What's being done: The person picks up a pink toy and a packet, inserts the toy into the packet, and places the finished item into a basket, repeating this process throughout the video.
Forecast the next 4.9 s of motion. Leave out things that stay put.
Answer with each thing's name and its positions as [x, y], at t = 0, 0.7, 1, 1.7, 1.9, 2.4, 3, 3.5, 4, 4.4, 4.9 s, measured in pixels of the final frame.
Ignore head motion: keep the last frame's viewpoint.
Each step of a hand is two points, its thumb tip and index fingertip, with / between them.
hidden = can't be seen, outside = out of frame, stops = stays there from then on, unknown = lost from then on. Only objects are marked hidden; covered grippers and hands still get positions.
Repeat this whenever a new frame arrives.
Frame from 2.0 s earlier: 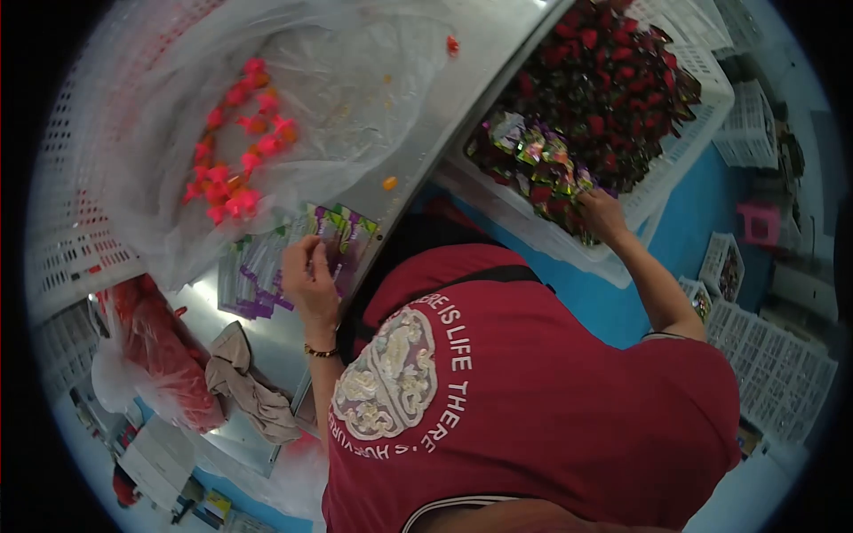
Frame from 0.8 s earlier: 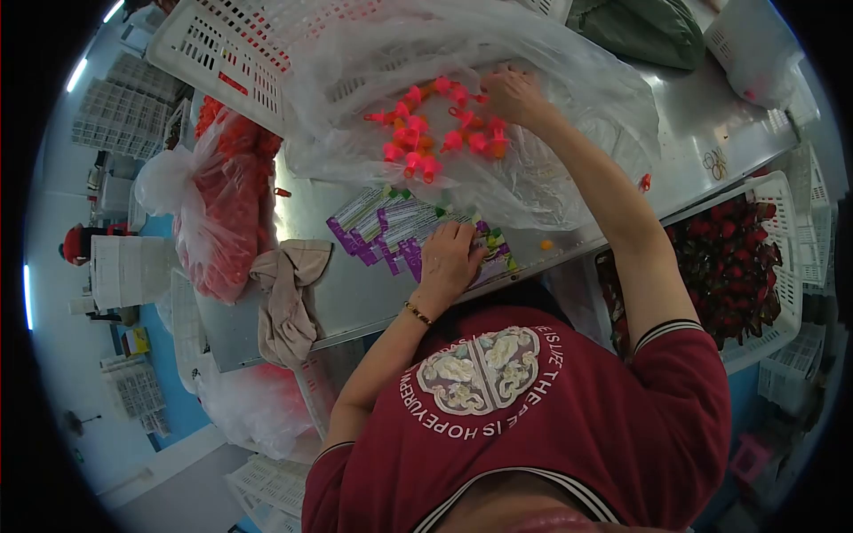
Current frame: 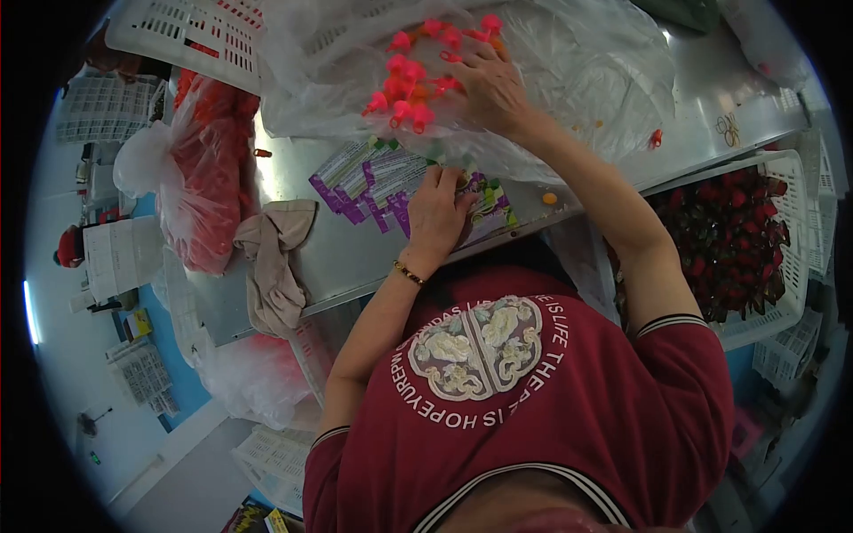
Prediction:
purple and green foil packet: hidden [472, 198] [446, 194] [480, 187] [475, 188] [475, 196] [477, 202] [476, 196] [475, 181] [463, 194] [467, 198]
left hand: [472, 198]/[461, 182] [459, 182]/[458, 177] [437, 183]/[433, 175] [466, 170]/[462, 164] [457, 173]/[453, 169] [456, 174]/[453, 169] [460, 181]/[460, 176] [458, 173]/[457, 171] [465, 158]/[458, 150] [441, 158]/[446, 162] [460, 165]/[460, 169]
right hand: [442, 89]/[445, 71] [495, 127]/[489, 116] [492, 154]/[485, 142] [502, 162]/[513, 160] [502, 158]/[501, 159] [507, 172]/[509, 173] [501, 188]/[508, 190] [487, 165]/[485, 159] [484, 154]/[480, 143] [477, 163]/[471, 154] [476, 166]/[478, 149]

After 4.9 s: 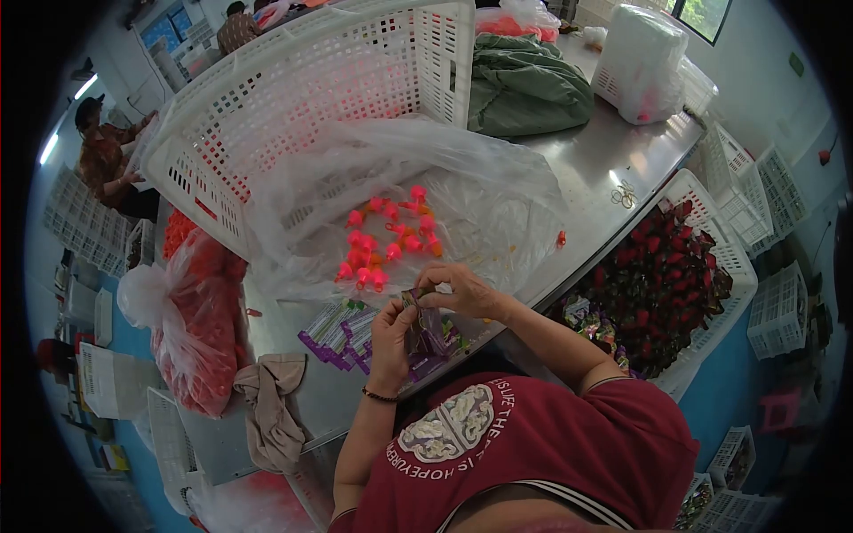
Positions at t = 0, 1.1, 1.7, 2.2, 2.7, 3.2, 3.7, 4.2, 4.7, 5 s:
purple and green foil packet: [422, 326] [423, 322] [420, 308] [421, 306] [423, 304] [429, 296] [434, 298] [429, 293] [436, 307] [441, 275]
left hand: [413, 304]/[413, 308] [416, 309]/[425, 300] [424, 311]/[418, 292] [432, 313]/[421, 292] [435, 316]/[430, 301] [409, 299]/[420, 294] [425, 296]/[424, 291] [410, 289]/[408, 288] [422, 289]/[420, 285] [452, 317]/[454, 316]
right hand: [424, 302]/[423, 291] [434, 306]/[427, 290] [436, 307]/[430, 290] [430, 304]/[423, 294] [428, 303]/[424, 289] [440, 278]/[439, 274] [437, 278]/[430, 272] [434, 268]/[426, 262] [427, 280]/[423, 279] [440, 241]/[436, 239]

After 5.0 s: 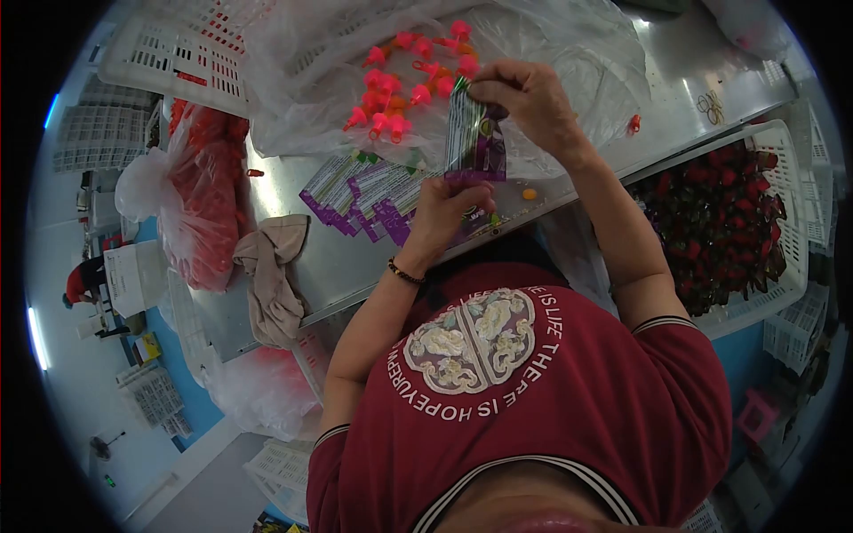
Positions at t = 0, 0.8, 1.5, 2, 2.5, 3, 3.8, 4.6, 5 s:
purple and green foil packet: [475, 133] [536, 112] [515, 156] [516, 172] [526, 181] [675, 228] [675, 316] [683, 322] [683, 322]
left hand: [483, 189]/[486, 188] [483, 140]/[477, 109] [503, 164]/[500, 134] [500, 176]/[499, 147] [501, 181]/[499, 157] [494, 195]/[497, 182] [470, 197]/[474, 187] [461, 206]/[457, 187] [450, 196]/[450, 186]
right hand: [478, 87]/[474, 84] [553, 71]/[542, 69] [518, 120]/[518, 111] [521, 123]/[524, 119] [521, 144]/[518, 139] [675, 199]/[670, 194] [655, 328]/[660, 326] [467, 81]/[472, 70] [482, 106]/[477, 91]

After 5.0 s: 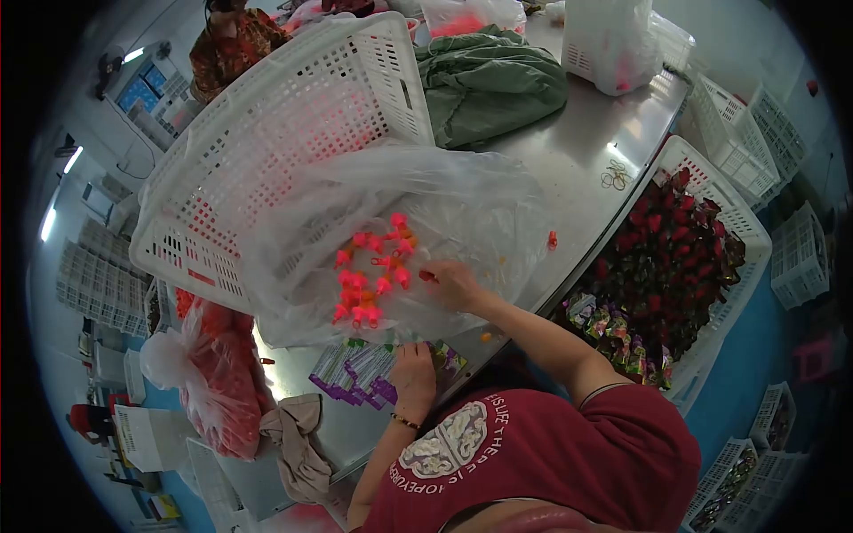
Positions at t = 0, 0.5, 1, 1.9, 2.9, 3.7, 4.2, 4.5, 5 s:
purple and green foil packet: hidden [435, 359] [415, 355] [427, 355] [415, 351] [421, 333] [431, 344] [410, 288] [416, 327]
pink and orange toy: [428, 276] [462, 297] [424, 308] [426, 329] hidden hidden hidden hidden hidden
left hand: [425, 357]/[422, 349] [419, 344]/[417, 340] [400, 343]/[397, 341] [411, 340]/[406, 338] [391, 332]/[388, 334] [350, 329]/[357, 324] [360, 314]/[374, 308] [363, 309]/[383, 298] [420, 327]/[417, 309]
right hand: [427, 282]/[420, 271] [468, 289]/[466, 279] [440, 303]/[438, 300] [442, 329]/[447, 326] [408, 335]/[402, 328] [428, 289]/[426, 286] [417, 306]/[422, 304] [414, 284]/[416, 281] [422, 302]/[412, 301]

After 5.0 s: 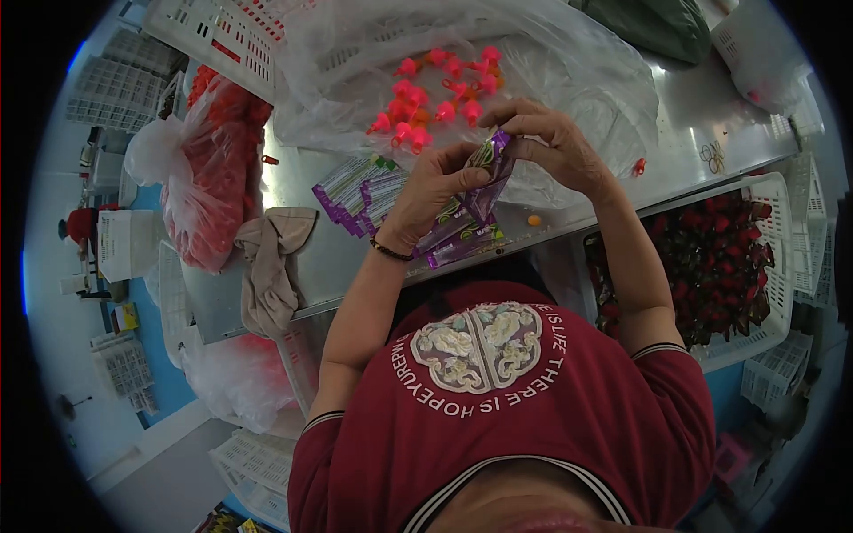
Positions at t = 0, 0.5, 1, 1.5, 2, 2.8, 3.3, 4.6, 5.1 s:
purple and green foil packet: [486, 173] [470, 155] [477, 149] [481, 146] [489, 162] [479, 150] [492, 150] [568, 183] [685, 285]
left hand: [492, 174]/[494, 152] [483, 177]/[464, 145] [480, 179]/[465, 142] [487, 175]/[472, 142] [483, 177]/[490, 166] [471, 152]/[462, 145] [483, 171]/[480, 169] [466, 164]/[468, 160] [435, 193]/[438, 191]
right hand: [510, 147]/[498, 140] [496, 149]/[491, 139] [497, 144]/[494, 139] [487, 146]/[484, 126] [504, 154]/[496, 135] [492, 142]/[486, 140] [508, 131]/[500, 134] [587, 179]/[585, 168] [696, 281]/[699, 282]

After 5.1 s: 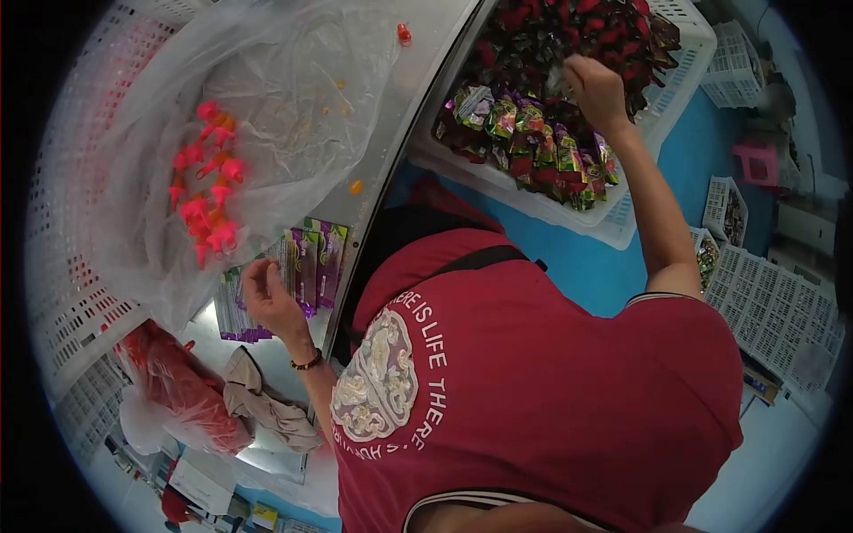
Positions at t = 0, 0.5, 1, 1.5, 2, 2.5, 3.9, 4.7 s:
purple and green foil packet: [560, 83] [463, 115] hidden hidden hidden hidden hidden hidden
purple and green foil packet: hidden hidden [306, 258] [271, 271] [285, 262] [288, 263] [228, 276] [219, 293]
pink and orange toy: [233, 169] [233, 169] [230, 170] [265, 215] [262, 232] [265, 239] hidden hidden
left hand: [266, 266]/[266, 261] [302, 257]/[287, 250] [290, 252]/[284, 249] [254, 268]/[249, 269] [260, 260]/[257, 261] [264, 264]/[257, 266] [213, 284]/[220, 283] [208, 302]/[215, 298]
right hand: [567, 69]/[571, 67] [466, 101]/[468, 98] [231, 176]/[236, 160] [274, 201]/[271, 196] [276, 227]/[279, 216] [273, 228]/[272, 221] [232, 244]/[220, 242] [223, 286]/[198, 260]

